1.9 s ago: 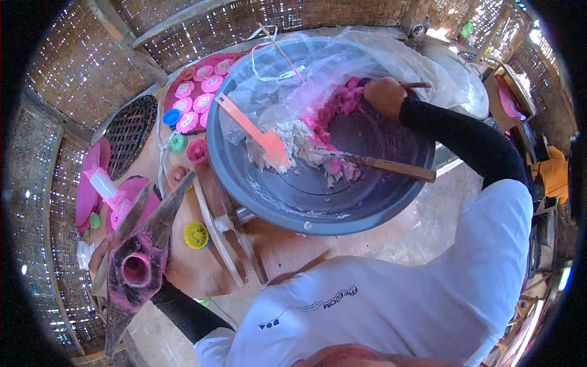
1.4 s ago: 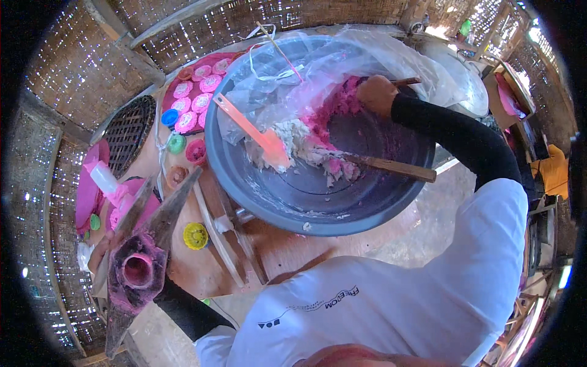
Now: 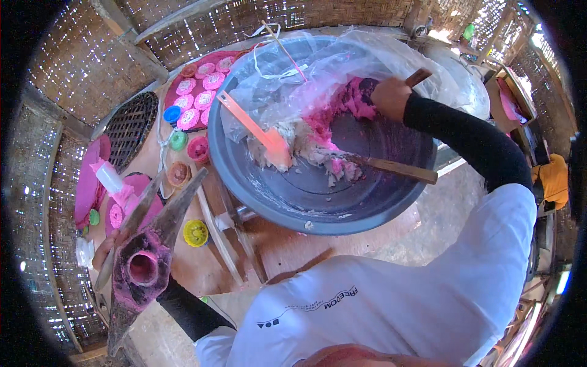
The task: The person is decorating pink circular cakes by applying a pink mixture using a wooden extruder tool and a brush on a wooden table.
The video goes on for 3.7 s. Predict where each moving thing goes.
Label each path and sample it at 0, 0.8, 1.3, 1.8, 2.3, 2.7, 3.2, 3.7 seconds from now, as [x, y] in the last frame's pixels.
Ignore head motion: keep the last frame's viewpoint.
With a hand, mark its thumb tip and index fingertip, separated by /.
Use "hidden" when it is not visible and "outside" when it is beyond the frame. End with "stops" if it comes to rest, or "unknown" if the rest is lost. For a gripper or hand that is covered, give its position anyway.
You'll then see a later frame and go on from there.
wooden-handled spatula with pink dough: [396, 87] [394, 87] [395, 86] [397, 81] [390, 83] [383, 88] [388, 85] [387, 80]
left hand: [121, 239]/[107, 243] [118, 245]/[106, 244] [122, 243]/[107, 243] [118, 244]/[106, 239] [124, 236]/[111, 238] [121, 245]/[109, 243] [125, 241]/[109, 239] [132, 233]/[117, 230]
right hand: [380, 105]/[383, 102] [377, 100]/[380, 100] [376, 96]/[380, 96] [376, 92]/[379, 92] [367, 94]/[369, 91] [364, 98]/[367, 96] [370, 99]/[373, 98] [369, 93]/[373, 91]

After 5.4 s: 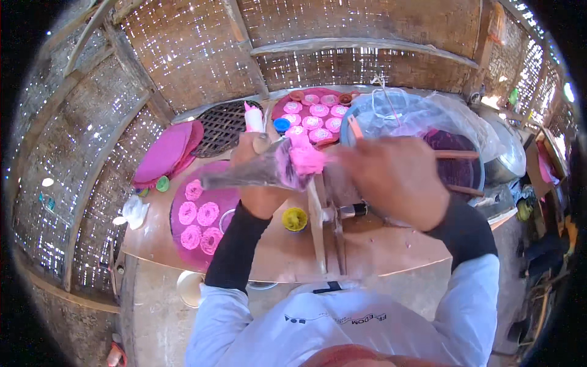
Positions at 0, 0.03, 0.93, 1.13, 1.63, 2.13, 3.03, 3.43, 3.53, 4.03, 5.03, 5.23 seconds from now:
wooden extruder barrel with handles: [286, 165] [285, 165] [281, 164] [261, 156] [282, 158] [209, 161] [202, 217] [179, 178] [205, 203] [199, 232] [229, 176] [240, 181]
wooden extruder plunger with handles: [256, 128] [257, 130] [254, 129] [238, 134] [254, 132] [232, 132] [302, 235] [297, 241] [286, 226] [205, 207] [257, 160] [268, 165]
wooden-handled spatula with pink dough: [385, 157] [389, 162] [371, 193] [375, 203] [350, 195] [440, 160] [446, 175] stops
round tray with pink mat and dough rings: [213, 216] [213, 216] [213, 216] [213, 216] [213, 216] [213, 216] [213, 216] [213, 216] [213, 216] [213, 216] [234, 217] [234, 218]
left hand: [301, 160]/[277, 141] [296, 158]/[273, 141] [286, 155]/[262, 148] [277, 153]/[262, 142] [296, 149]/[279, 134] [233, 149]/[204, 139] [213, 235]/[209, 211] [196, 187]/[187, 166] [217, 212]/[202, 189] [219, 251]/[211, 233] [184, 235]/[179, 233] [182, 231]/[178, 227]
right hand: [369, 177]/[364, 162] [352, 180]/[347, 164] [331, 200]/[322, 179] [370, 210]/[366, 194] [348, 200]/[348, 185] [447, 167]/[443, 162] [315, 203]/[273, 224] [329, 221]/[285, 216] [298, 219]/[276, 206] [207, 241]/[209, 182] [255, 209]/[248, 198] [265, 213]/[261, 202]

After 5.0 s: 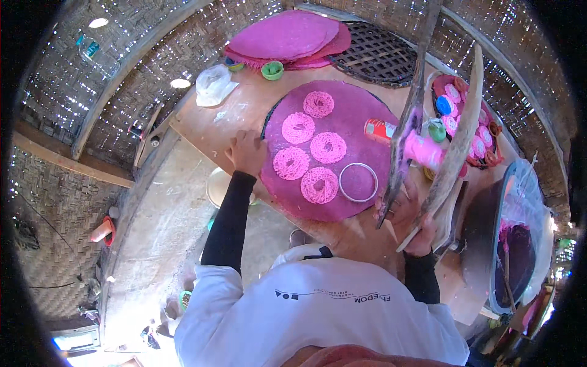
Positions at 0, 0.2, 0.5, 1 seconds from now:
wooden extruder barrel with handles: [405, 139] [407, 151] [397, 163] [316, 149]
wooden extruder plunger with handles: [454, 158] [452, 165] [433, 172] [350, 124]
round tray with pink mat and dough rings: [330, 150] [328, 150] [327, 150] [314, 163]
left hand: [265, 143]/[258, 137] [263, 135]/[260, 129] [281, 109]/[281, 104] [220, 69]/[279, 37]
right hand: [430, 217]/[400, 172] [429, 221]/[406, 183] [415, 232]/[403, 196] [397, 190]/[372, 182]

